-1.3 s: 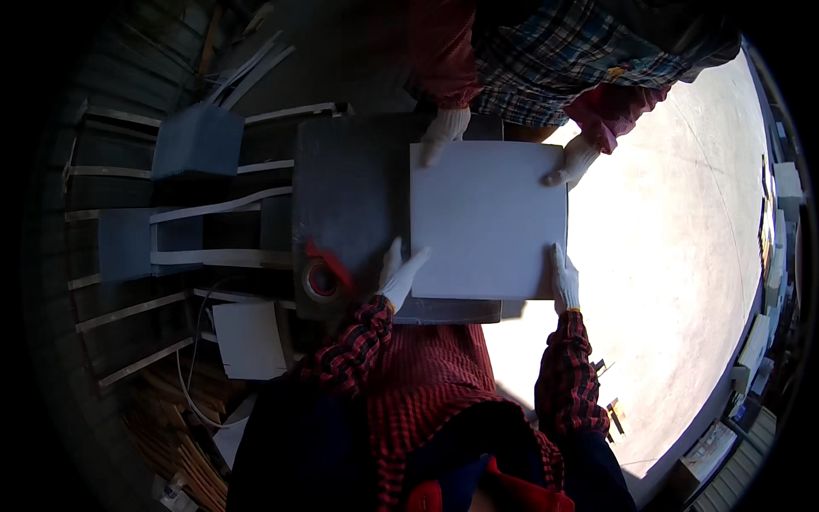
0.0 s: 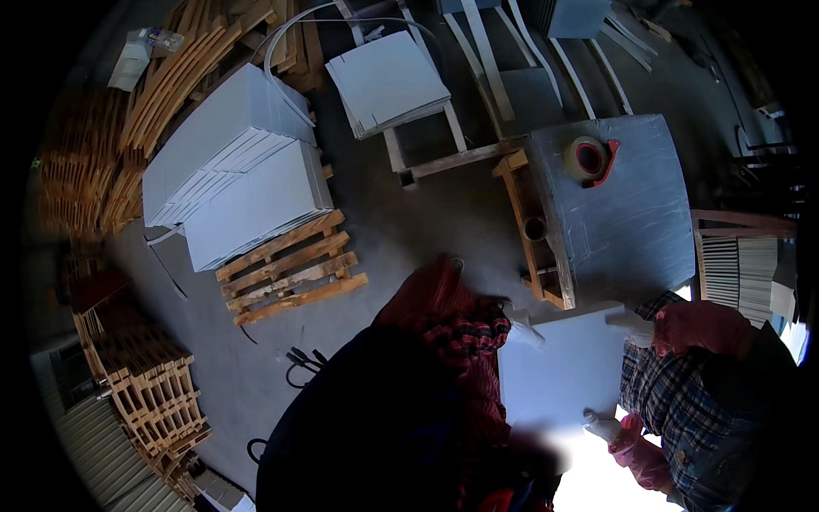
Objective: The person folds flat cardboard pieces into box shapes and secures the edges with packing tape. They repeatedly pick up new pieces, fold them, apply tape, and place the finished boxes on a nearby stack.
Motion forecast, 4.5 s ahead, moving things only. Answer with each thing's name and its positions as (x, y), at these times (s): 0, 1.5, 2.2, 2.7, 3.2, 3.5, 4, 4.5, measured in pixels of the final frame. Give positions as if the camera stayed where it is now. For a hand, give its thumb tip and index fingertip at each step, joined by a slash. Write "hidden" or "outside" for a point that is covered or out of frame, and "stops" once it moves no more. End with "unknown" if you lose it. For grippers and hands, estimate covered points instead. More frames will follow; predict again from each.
white flat cardboard box: (561, 369) (339, 431) (210, 363) (177, 308) (188, 255) (188, 243) (190, 239) (195, 226)
left hand: (547, 349)/(534, 338) (288, 429)/(301, 411) (180, 357)/(194, 351) (161, 295)/(174, 290) (178, 245)/(185, 233) (178, 235)/(181, 222) (187, 242)/(197, 245) (188, 225)/(198, 229)
right hand: (601, 416)/(588, 411) (379, 460)/(398, 447) (251, 415)/(270, 411) (196, 366)/(215, 373) (206, 295)/(218, 300) (206, 284)/(219, 291) (200, 273)/(206, 271) (205, 259)/(214, 262)

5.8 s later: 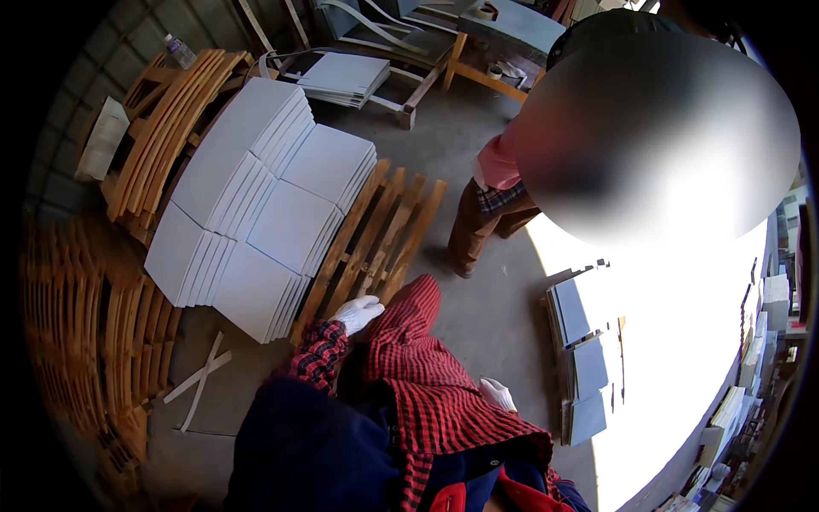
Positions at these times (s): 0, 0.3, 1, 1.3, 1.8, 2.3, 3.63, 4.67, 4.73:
left hand: (380, 308)/(375, 303) (365, 283)/(359, 290) (448, 161)/(435, 170) (460, 125)/(447, 134) (428, 73)/(419, 82) (415, 66)/(408, 76) (371, 22)/(369, 18) (359, 6)/(357, 4) (355, 0)/outside
right hand: (482, 385)/(483, 377) (526, 328)/(520, 327) (557, 209)/(555, 213) (542, 126)/(541, 133) (500, 77)/(501, 83) (461, 32)/(459, 35) (405, 21)/(406, 24) (342, 6)/(339, 4) (345, 6)/(341, 3)

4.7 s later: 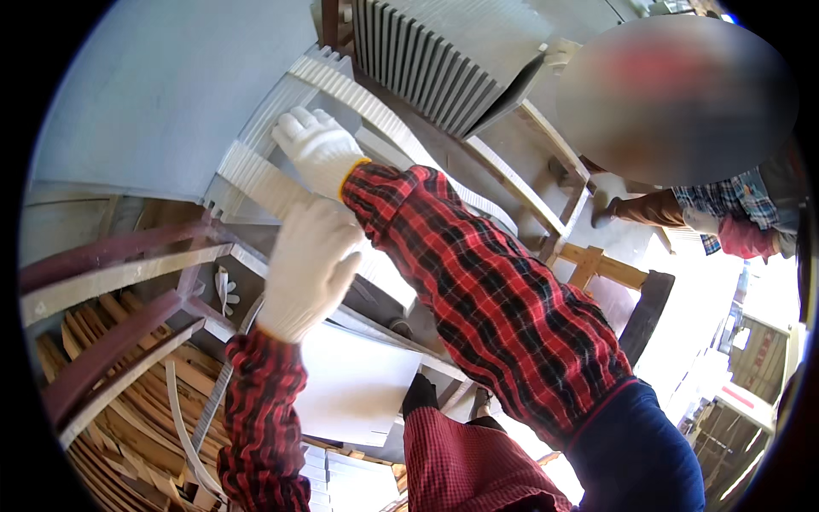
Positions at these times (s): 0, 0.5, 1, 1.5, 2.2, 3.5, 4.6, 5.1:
gray square panel: (173, 96) (172, 96) (220, 93) (325, 213) (556, 439) (572, 397) (575, 399) (563, 392)

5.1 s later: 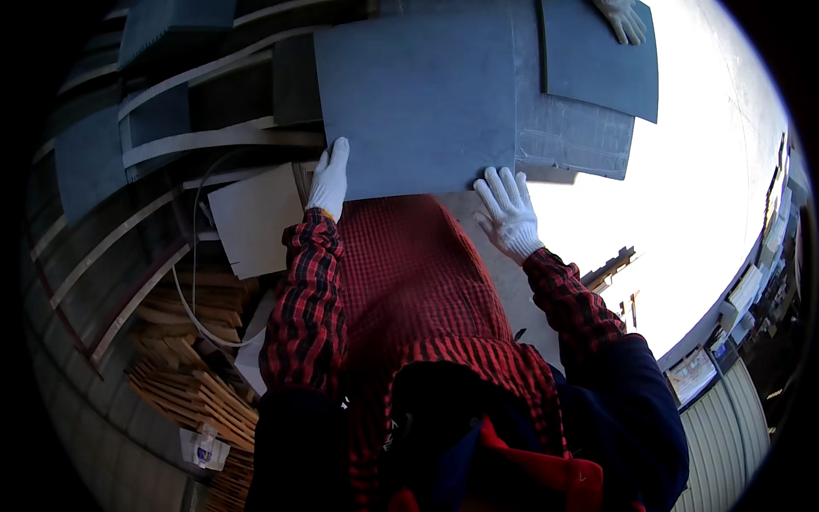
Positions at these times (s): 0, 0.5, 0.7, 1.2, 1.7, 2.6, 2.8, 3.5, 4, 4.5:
gray square panel: (416, 109) (411, 106) (414, 87) (413, 92) (429, 153) (410, 20) (409, 28) (426, 15) (387, 56) (447, 80)
right hand: (477, 215)/(477, 179) (408, 182)/(422, 143) (484, 150)/(509, 124) (482, 151)/(506, 130) (564, 194)/(559, 160) outside outside outside (466, 32)/outside (459, 80)/(472, 42)

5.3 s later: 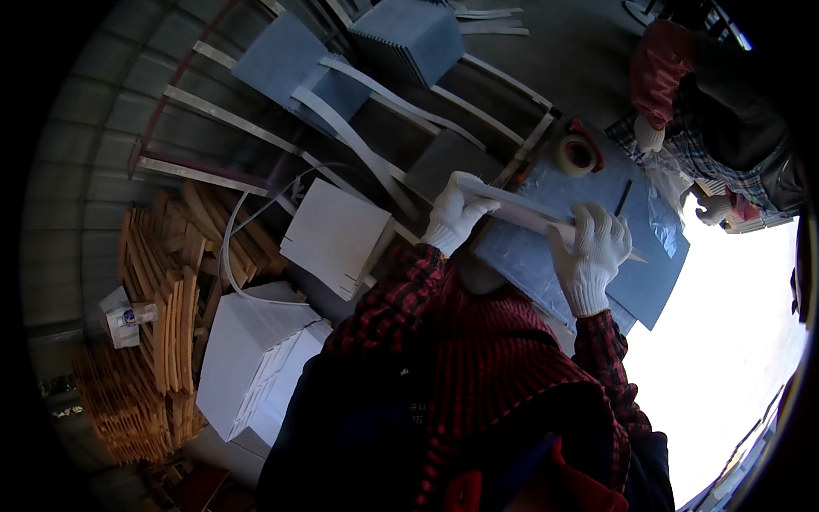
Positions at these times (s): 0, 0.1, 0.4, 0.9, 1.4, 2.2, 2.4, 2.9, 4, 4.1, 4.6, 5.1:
gray square panel: (537, 218) (542, 218) (538, 224) (541, 229) (537, 238) (543, 230) (534, 243) (565, 298) (652, 301) (652, 298) (646, 270) (637, 263)
left hand: (493, 205)/(475, 184) (480, 204)/(471, 186) (472, 200)/(465, 188) (474, 206)/(463, 190) (469, 211)/(461, 199) (482, 214)/(475, 197) (472, 215)/(473, 206) (504, 278)/(498, 268) (624, 278)/(612, 266) (626, 273)/(613, 263) (626, 239)/(595, 227) (622, 231)/(597, 225)
right hand: (556, 229)/(578, 204) (553, 232)/(575, 205) (550, 241)/(570, 210) (550, 254)/(567, 218) (597, 282)/(623, 254) (582, 245)/(588, 242) (581, 249)/(578, 245) (578, 352)/(582, 346) (651, 352)/(647, 347) (652, 351)/(648, 347) (667, 309)/(658, 307) (665, 288)/(652, 297)

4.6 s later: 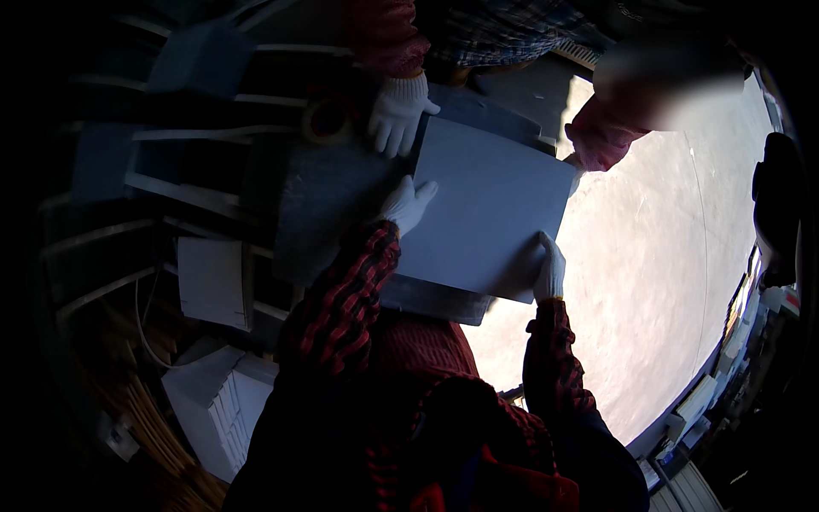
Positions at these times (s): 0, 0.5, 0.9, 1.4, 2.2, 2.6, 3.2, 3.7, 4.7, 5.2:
gray square panel: (484, 209) (476, 199) (478, 194) (478, 192) (484, 186) (484, 186) (484, 186) hidden hidden hidden
gray square panel: hidden hidden hidden hidden hidden (162, 158) (162, 158) (162, 158) (154, 162) (166, 174)
left hand: (437, 183)/(405, 179) (432, 173)/(405, 176) (413, 249)/(383, 212) (411, 234)/(404, 221) (299, 316)/(296, 294) (197, 286)/(195, 283) (87, 206)/(77, 193) (83, 181)/(74, 166) stops
right hand: (547, 237)/(538, 235) (541, 208)/(532, 220) (540, 219)/(562, 215) (524, 241)/(531, 238) (317, 272)/(313, 247) (270, 248)/(263, 222) (218, 205)/(214, 190) (179, 178)/(170, 165) (161, 141)/(161, 128) (175, 168)/(176, 167)

